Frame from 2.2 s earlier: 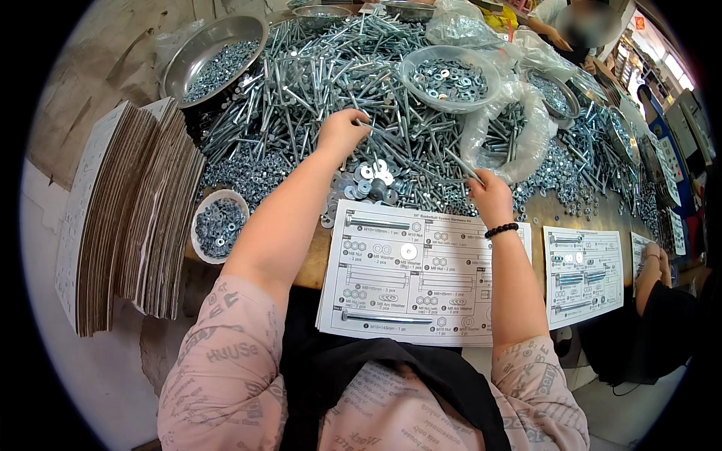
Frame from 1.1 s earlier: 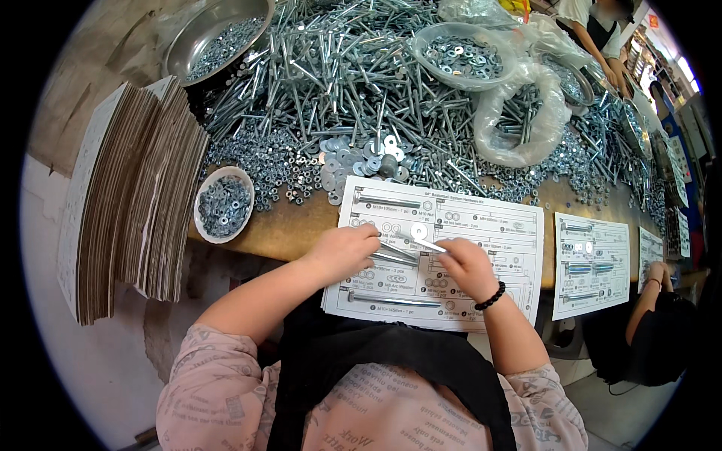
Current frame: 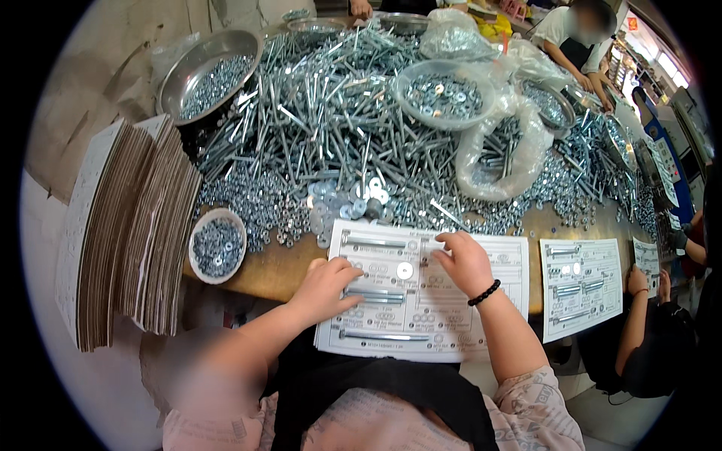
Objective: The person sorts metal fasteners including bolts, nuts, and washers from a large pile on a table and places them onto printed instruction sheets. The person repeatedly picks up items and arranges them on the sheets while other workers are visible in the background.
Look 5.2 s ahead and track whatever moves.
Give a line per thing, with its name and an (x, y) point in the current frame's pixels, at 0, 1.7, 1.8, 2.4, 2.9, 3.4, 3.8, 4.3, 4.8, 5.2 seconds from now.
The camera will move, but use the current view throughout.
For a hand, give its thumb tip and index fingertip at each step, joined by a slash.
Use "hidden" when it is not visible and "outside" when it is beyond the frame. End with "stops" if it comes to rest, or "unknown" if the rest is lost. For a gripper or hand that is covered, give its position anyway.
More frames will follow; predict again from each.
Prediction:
long steel bolt: hidden (519, 275) (520, 278) (447, 299) stops
short steel bolt: hidden hidden hidden hidden hidden hidden hidden (451, 212) (471, 256) (484, 287)
small steel nut: hidden hidden hidden hidden hidden hidden hidden hidden (498, 238) (503, 290)
left hand: (357, 298)/(359, 275) (451, 301)/(451, 299) (455, 302)/(454, 300) (419, 308)/(423, 294) (425, 306)/(432, 293) (430, 283)/(433, 266) (425, 217)/(422, 215) (450, 203)/(450, 195) (481, 289)/(481, 283) (480, 293)/(478, 288)
right hand: (435, 255)/(440, 242) (517, 269)/(520, 268) (519, 272)/(521, 271) (461, 306)/(462, 299) (466, 300)/(468, 288) (482, 274)/(483, 265) (478, 221)/(476, 220) (474, 218)/(476, 217) (494, 242)/(494, 241) (499, 296)/(502, 291)

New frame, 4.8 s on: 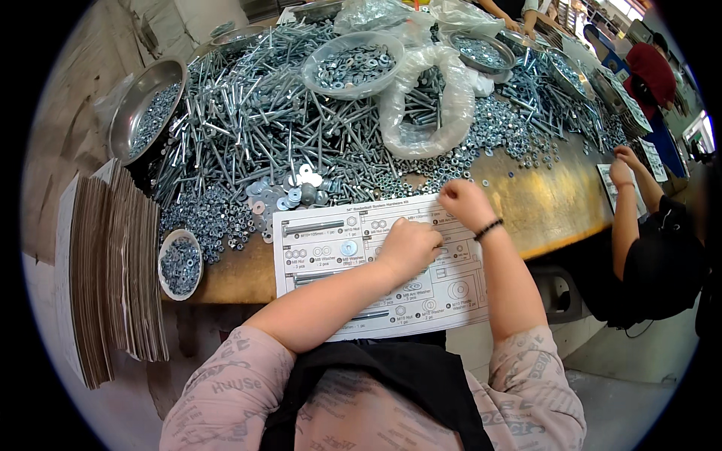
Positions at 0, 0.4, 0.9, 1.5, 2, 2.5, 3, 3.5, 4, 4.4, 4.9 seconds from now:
short steel bolt: (419, 220) (443, 248) (438, 245) (442, 251) (442, 251) (442, 251) (442, 251) (442, 251) hidden hidden hidden
small steel nut: (443, 194) (462, 248) (464, 240) (459, 248) (459, 248) (459, 248) (459, 248) (459, 248) (459, 248) (459, 248) hidden
medium flat washer: hidden hidden hidden hidden hidden (345, 84) (433, 300) (430, 301) stops
left hand: (438, 251)/(437, 245) (440, 255)/(435, 251) (434, 255)/(431, 243) (266, 258)/(265, 254) (269, 259)/(269, 254) (269, 258)/(269, 253) (262, 256)/(263, 251) (263, 256)/(263, 252) (251, 230)/(230, 212) (270, 277)/(249, 245) (236, 269)/(233, 258)
right hand: (442, 200)/(444, 198) (462, 255)/(464, 249) (463, 247)/(465, 238) (371, 95)/(370, 91) (353, 81)/(359, 74) (359, 89)/(355, 83) (438, 299)/(439, 292) (435, 302)/(434, 295) (406, 271)/(404, 264) (339, 261)/(337, 257) (275, 260)/(272, 256)

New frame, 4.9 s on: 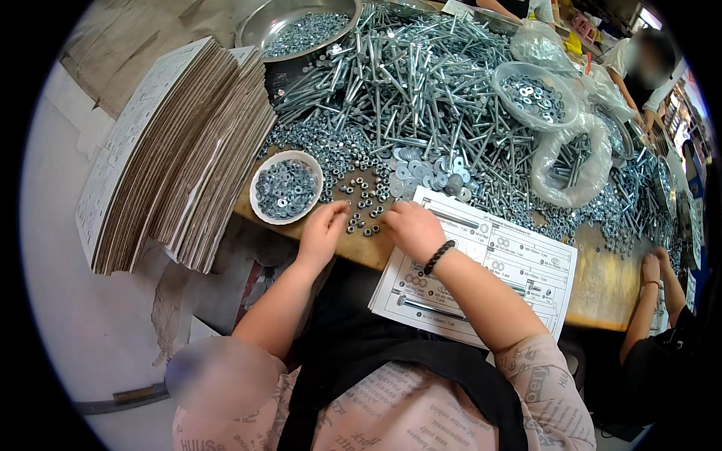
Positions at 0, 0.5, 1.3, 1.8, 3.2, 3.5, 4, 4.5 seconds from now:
pair of hex nuts: hidden (365, 227) (507, 247) (499, 264) hidden hidden hidden hidden
three hex nuts: hidden (354, 226) (355, 217) (357, 215) (425, 232) stops
left hand: (347, 219)/(348, 206) (354, 233)/(354, 222) (357, 224)/(357, 212) (355, 222)/(356, 211) (418, 238)/(424, 228) (365, 200)/(364, 190) (297, 190)/(295, 187) (305, 186)/(304, 183)
right hand: (392, 229)/(390, 224) (374, 236)/(373, 229) (500, 254)/(501, 245) (497, 270)/(499, 260) (436, 240)/(438, 236) (455, 243)/(458, 237) (467, 247)/(469, 242) (468, 243)/(471, 238)

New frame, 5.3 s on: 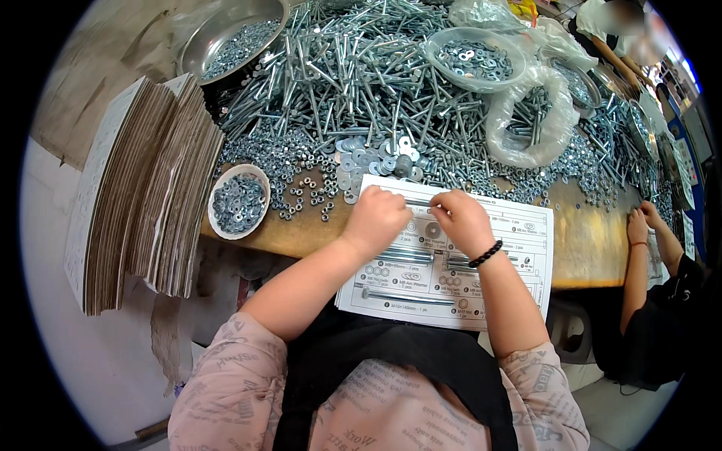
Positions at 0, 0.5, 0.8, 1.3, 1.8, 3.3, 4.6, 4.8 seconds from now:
small flat washer: (406, 206) (403, 227) stops
small flat washer: (431, 206) (413, 228) stops
large hex nut: hidden hidden hidden hidden hidden (532, 177) (439, 204) (439, 204)
left hand: (397, 219)/(400, 215) (390, 233)/(399, 229) (388, 232)/(399, 227) (373, 221)/(386, 213) (348, 223)/(352, 205) (347, 224)/(352, 212) (347, 247)/(351, 230) (345, 247)/(349, 230)
right hand: (436, 210)/(436, 207) (428, 236)/(418, 230) (426, 237)/(414, 231) (470, 219)/(459, 209) (570, 214)/(570, 212) (529, 182)/(533, 173) (548, 302)/(556, 291) (545, 304)/(551, 294)

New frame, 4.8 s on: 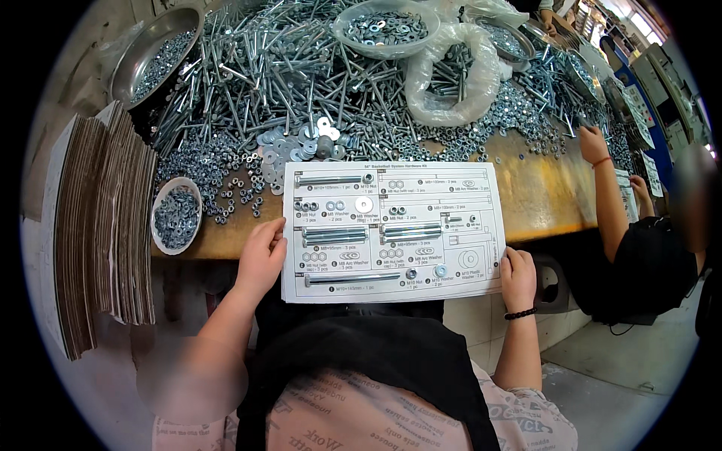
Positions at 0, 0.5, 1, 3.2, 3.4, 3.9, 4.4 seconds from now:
printed instruction sheet: (391, 230) (397, 229) (487, 229) (550, 212) stops
bundle of printed instruction sheets: (56, 223) (56, 223) (56, 223) (45, 234) hidden (81, 114) (366, 172)
left hand: (281, 240)/(282, 222) (281, 229)/(287, 217) (399, 224)/(399, 210) (62, 240)/(43, 220) unknown
right hand: (505, 259)/(508, 248) (509, 258)/(507, 245) (565, 270)/(558, 256) (456, 190)/(453, 179) (461, 188)/(456, 179) (488, 136)/(454, 121) (555, 197)/(524, 176)

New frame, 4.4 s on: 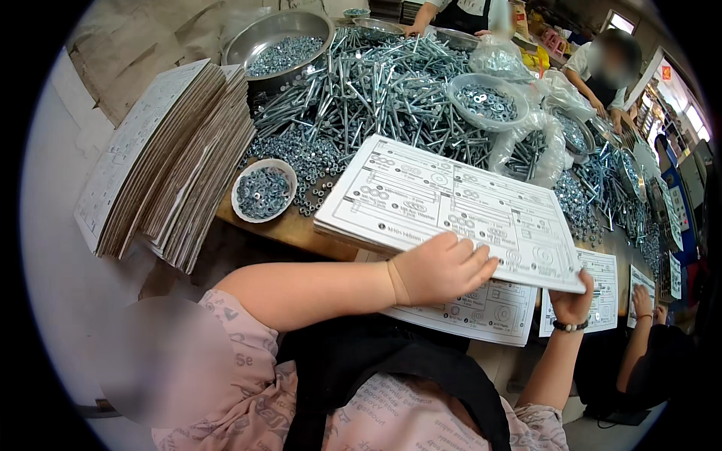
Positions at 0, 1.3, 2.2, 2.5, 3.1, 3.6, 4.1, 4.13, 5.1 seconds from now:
bundle of printed instruction sheets: (453, 212) (448, 254) stops
large flat washer: hidden (367, 177) (444, 228) stops
few hex nuts: hidden hidden hidden hidden (331, 213) (333, 214) (339, 209) (340, 209) (386, 209)
pair of hex nuts: hidden hidden hidden hidden (342, 213) (341, 214) (350, 206) (350, 204) (471, 245)
left hand: (467, 274)/(491, 262) (368, 186)/(362, 174) (441, 240)/(446, 221) (341, 217)/(338, 200) (332, 222)/(333, 206) (328, 221)/(334, 204) (334, 219)/(339, 207) (335, 218)/(339, 207) (382, 214)/(386, 205)
right hand: (585, 270)/(564, 250) (496, 271)/(509, 245) (480, 273)/(496, 244) (468, 243)/(473, 229) (350, 212)/(349, 214) (349, 212)/(344, 210) (356, 209)/(354, 207) (357, 207)/(355, 204) (469, 252)/(471, 242)

